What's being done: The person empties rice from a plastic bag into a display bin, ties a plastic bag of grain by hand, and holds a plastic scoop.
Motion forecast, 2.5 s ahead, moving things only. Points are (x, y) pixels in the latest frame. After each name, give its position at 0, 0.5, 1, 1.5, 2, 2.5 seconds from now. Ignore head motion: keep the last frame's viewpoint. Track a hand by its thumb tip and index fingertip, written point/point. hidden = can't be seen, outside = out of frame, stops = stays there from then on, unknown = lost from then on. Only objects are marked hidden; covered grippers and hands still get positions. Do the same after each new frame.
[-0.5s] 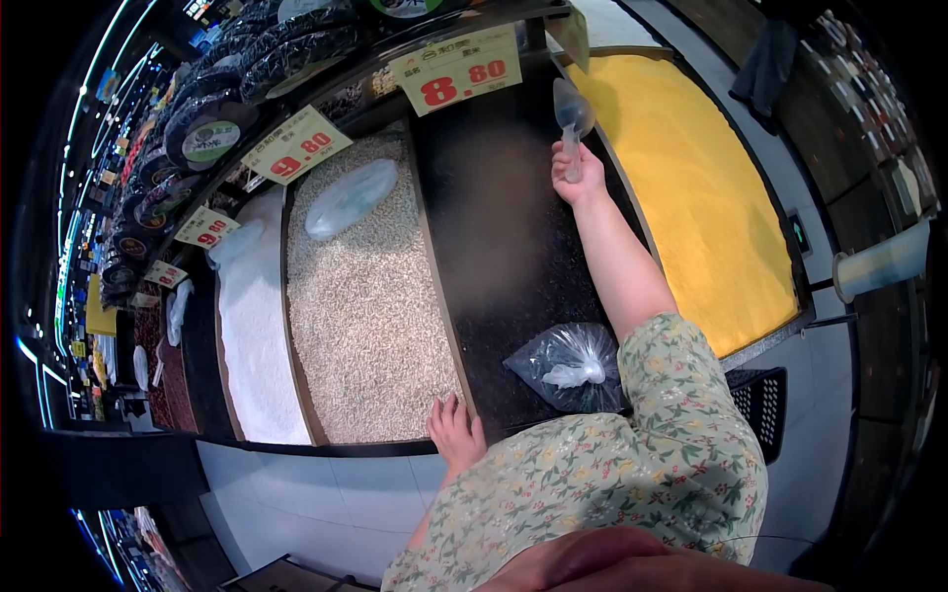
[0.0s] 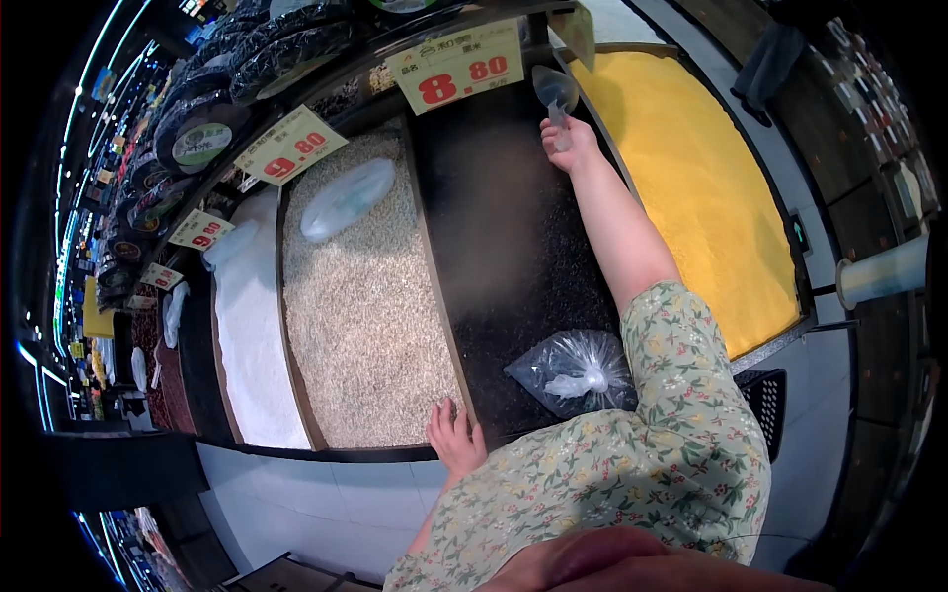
clear plastic scoop: (557, 101) (536, 105) (587, 127) (555, 143) (571, 158) (575, 228)
right hand: (561, 116)/(551, 114) (548, 120)/(536, 123) (602, 148)/(588, 149) (573, 161)/(561, 166) (598, 191)/(577, 189) (610, 262)/(591, 264)

